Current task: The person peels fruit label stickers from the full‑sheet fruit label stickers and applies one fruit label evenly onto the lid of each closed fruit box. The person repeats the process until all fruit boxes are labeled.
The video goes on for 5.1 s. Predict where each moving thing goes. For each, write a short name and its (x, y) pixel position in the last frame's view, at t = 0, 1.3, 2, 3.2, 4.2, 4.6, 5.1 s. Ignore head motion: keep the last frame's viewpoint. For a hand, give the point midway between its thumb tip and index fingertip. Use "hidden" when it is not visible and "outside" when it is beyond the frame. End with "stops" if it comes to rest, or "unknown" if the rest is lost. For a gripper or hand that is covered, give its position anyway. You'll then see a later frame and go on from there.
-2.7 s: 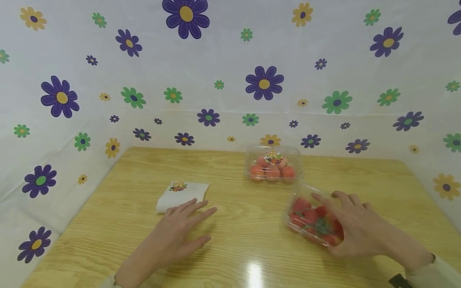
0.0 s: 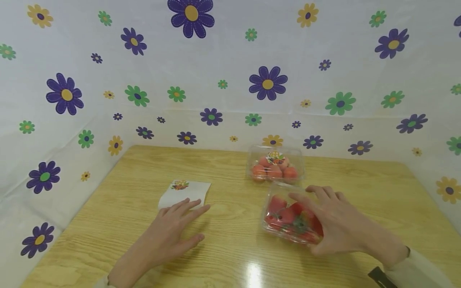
clear plastic box of strawberries: (297, 214) (278, 217) stops
left hand: (201, 215) (202, 217) (202, 217) (200, 216) (166, 185) (170, 186) (171, 183)
right hand: (287, 214) (271, 218) (266, 220) (265, 220) (274, 210) stops

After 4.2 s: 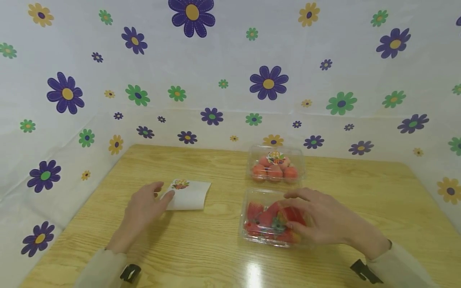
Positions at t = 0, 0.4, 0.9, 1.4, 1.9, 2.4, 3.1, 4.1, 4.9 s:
white sticker backing sheet: (185, 196) (188, 196) (189, 196) (197, 206) (200, 217) (198, 219) (196, 203) (214, 208) (208, 221)
colorful fruit label sticker: (180, 185) (183, 185) (182, 184) (192, 192) (196, 202) (197, 203) (201, 184) (218, 186) (216, 193)
left hand: (166, 185) (171, 185) (171, 182) (175, 189) (180, 198) (181, 202) (187, 190) (203, 196) (206, 202)
right hand: (274, 210) (275, 210) (275, 211) (273, 212) (273, 213) (270, 212) (255, 203) (217, 197) (215, 202)

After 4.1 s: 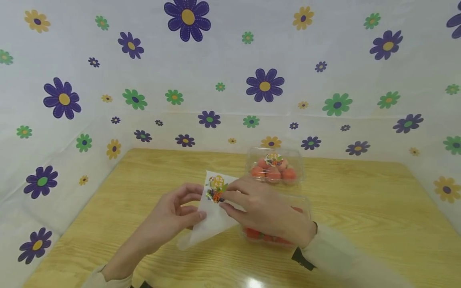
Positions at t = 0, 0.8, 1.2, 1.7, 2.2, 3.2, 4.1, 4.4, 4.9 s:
white sticker backing sheet: (212, 210) (206, 224) (205, 224) (207, 215) (211, 209) (214, 208) (215, 207) (215, 206) (209, 202)
colorful fruit label sticker: (216, 189) (214, 196) (214, 197) (215, 197) (216, 196) (226, 198) (231, 194) (235, 192) (242, 184)
left hand: (201, 199) (204, 205) (203, 205) (202, 204) (198, 204) (194, 203) (192, 203) (191, 202) (188, 199)
right hand: (215, 200) (213, 205) (214, 207) (218, 207) (221, 203) (227, 198) (233, 195) (236, 193) (246, 186)

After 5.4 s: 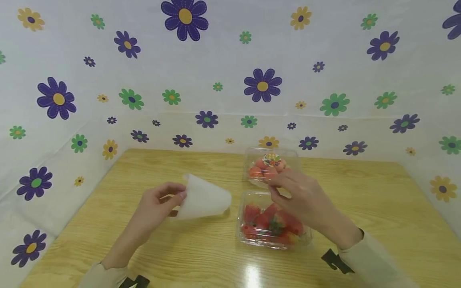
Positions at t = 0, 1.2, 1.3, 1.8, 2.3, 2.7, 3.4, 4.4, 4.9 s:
white sticker backing sheet: (202, 199) (189, 191) stops
colorful fruit label sticker: (261, 180) (274, 204) (273, 204) (271, 207) (270, 206) (282, 197) (270, 202) (270, 206) (273, 208)
left hand: (182, 189) (160, 181) stops
right hand: (261, 184) (270, 206) (270, 209) (270, 215) (269, 212) (278, 197) (263, 209) (261, 214) (274, 209)

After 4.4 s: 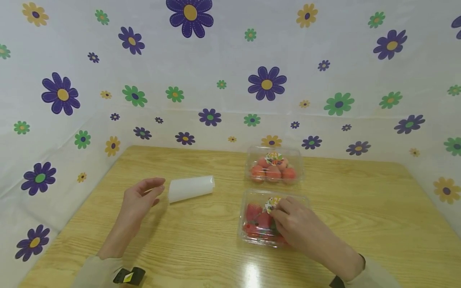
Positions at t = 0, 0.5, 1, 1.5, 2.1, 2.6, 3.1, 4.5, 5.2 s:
left hand: (161, 180) (162, 180) (170, 181) (189, 190) (206, 205) (204, 208) (206, 210) (207, 212) (207, 213)
right hand: (264, 213) (276, 208) (276, 213) (271, 215) (274, 217) (261, 214) (257, 214) (268, 212) (274, 222)

